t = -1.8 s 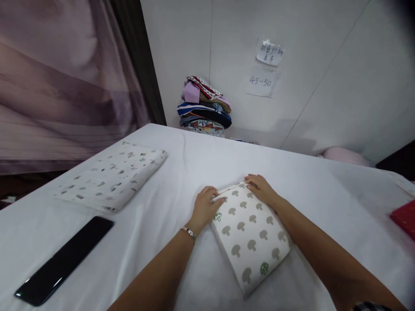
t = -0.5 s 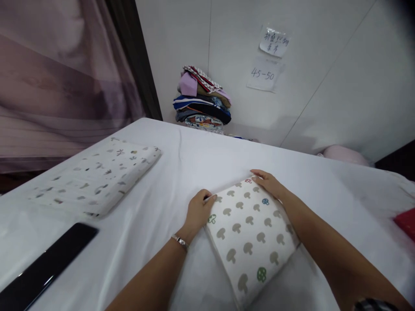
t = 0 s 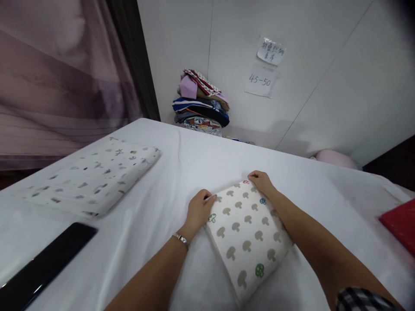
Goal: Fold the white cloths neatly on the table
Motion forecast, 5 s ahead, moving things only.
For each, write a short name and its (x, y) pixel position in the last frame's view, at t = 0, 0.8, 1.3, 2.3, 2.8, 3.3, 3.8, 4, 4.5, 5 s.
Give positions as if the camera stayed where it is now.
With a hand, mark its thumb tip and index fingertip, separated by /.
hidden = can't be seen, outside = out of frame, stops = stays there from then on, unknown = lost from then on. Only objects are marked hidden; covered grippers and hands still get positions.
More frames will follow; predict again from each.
white mushroom-print cloth: (247, 233) (247, 229) (249, 229) (254, 212) stops
left hand: (214, 196)/(212, 201) (214, 196)/(212, 200) (214, 196)/(212, 201) (222, 202)/(220, 210) (224, 206)/(220, 211) (224, 205)/(220, 210) (224, 205)/(220, 210) stops
right hand: (248, 177)/(248, 178) (250, 175)/(251, 179) (272, 209)/(273, 206) (222, 191)/(224, 181) (232, 179)/(237, 171) (225, 184)/(229, 176) (264, 229)/(267, 212) (255, 225)/(259, 210) (223, 194)/(226, 179) (283, 196)/(287, 191)

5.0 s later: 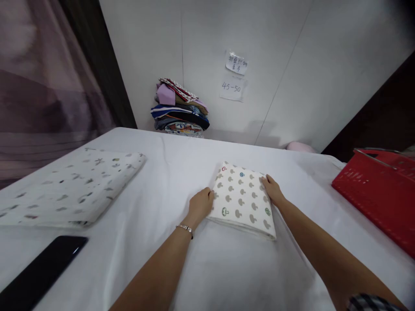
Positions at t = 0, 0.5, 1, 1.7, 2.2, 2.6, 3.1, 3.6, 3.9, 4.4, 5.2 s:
left hand: (212, 192)/(210, 198) (217, 195)/(216, 202) (236, 208)/(231, 204) (227, 221)/(233, 212) (234, 219)/(236, 212) (223, 214)/(231, 207) (222, 216)/(227, 213) (217, 217)/(221, 211) (224, 195)/(216, 193) (224, 186)/(218, 189) (219, 176)/(215, 181)
right hand: (262, 178)/(265, 175) (261, 188)/(261, 179) (269, 222)/(263, 212) (269, 221)/(261, 216) (269, 222)/(260, 213) (270, 220)/(262, 214) (266, 220)/(258, 216) (265, 222)/(256, 216) (260, 226)/(251, 217) (267, 213)/(263, 201) (266, 214)/(262, 202)

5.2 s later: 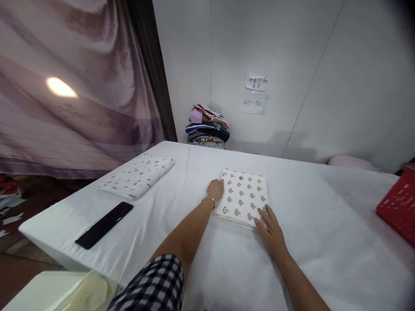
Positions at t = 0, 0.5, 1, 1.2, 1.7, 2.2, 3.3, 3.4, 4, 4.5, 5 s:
white mushroom-print cloth: (242, 197) (242, 197) (242, 196) (242, 196) (242, 196) (253, 204) (255, 202) (257, 202) (256, 201) (255, 202) (251, 203)
left hand: (222, 180)/(220, 185) (225, 175)/(222, 180) (229, 172)/(224, 175) (226, 172)/(223, 176) (226, 181)/(219, 183) (234, 201)/(229, 209) (225, 179)/(222, 180) unknown
right hand: (258, 221)/(258, 210) (258, 221)/(258, 210) (257, 221)/(257, 210) (257, 221)/(257, 210) (258, 220)/(257, 210) (283, 213)/(282, 206) (242, 247)/(231, 229) (241, 249)/(230, 232) (237, 257)/(229, 240) (237, 258)/(229, 243) (271, 219)/(271, 208)

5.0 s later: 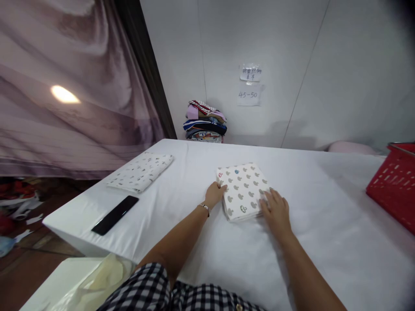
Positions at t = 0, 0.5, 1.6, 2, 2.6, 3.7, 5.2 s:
white mushroom-print cloth: (244, 190) (238, 187) (239, 186) (239, 185) (239, 186) (242, 196) (239, 203)
left hand: (226, 186)/(221, 189) (219, 185)/(215, 182) (226, 209)/(230, 207) (225, 206)/(229, 203) (221, 208)/(224, 207) (225, 213)/(222, 207) (205, 198)/(203, 188)
right hand: (262, 202)/(263, 193) (262, 202)/(263, 196) (253, 211)/(246, 209) (253, 209)/(246, 205) (252, 211)/(245, 209) unknown

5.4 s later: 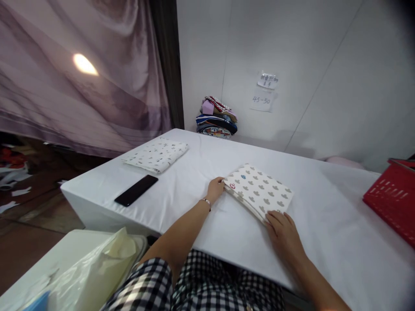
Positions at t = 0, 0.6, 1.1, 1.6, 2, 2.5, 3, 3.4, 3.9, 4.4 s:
white mushroom-print cloth: (258, 192) (257, 190) (260, 192) (261, 191) (260, 191) (260, 190) (260, 189) (260, 187) (261, 186) (279, 177)
left hand: (224, 183)/(226, 179) (226, 185)/(226, 176) (228, 194)/(232, 190) (227, 193)/(233, 189) (226, 192)/(232, 191) (232, 201)/(243, 195) (237, 198)/(251, 196) (240, 198)/(254, 193) (239, 193)/(253, 188) (250, 169)/(260, 156)
right hand: (268, 223)/(264, 216) (263, 223)/(260, 211) (285, 226)/(275, 214) (256, 207)/(253, 200) (255, 204)/(250, 202) (263, 214)/(253, 205) (281, 221)/(268, 205) (283, 216)/(267, 199) (286, 214)/(268, 197) (317, 185)/(297, 166)

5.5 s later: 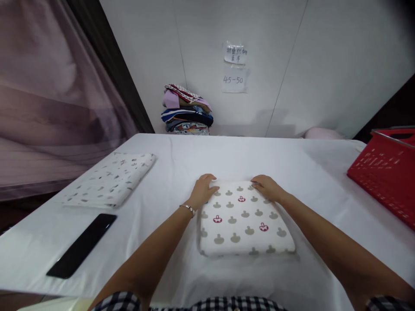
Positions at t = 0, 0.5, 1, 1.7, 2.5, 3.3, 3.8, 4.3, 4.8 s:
left hand: (217, 187)/(217, 180) (218, 186)/(218, 185) (218, 187)/(218, 186) (216, 181)/(213, 184) (232, 197)/(229, 183) (225, 189)/(223, 179) (228, 201)/(223, 186) (223, 201)/(220, 188) (213, 205)/(205, 199)
right hand: (253, 184)/(249, 183) (249, 184)/(247, 183) (249, 184)/(248, 185) (248, 182)/(249, 184) (235, 193)/(231, 183) (243, 194)/(245, 180) (236, 203)/(236, 186) (268, 206)/(268, 194) (283, 213)/(281, 199)

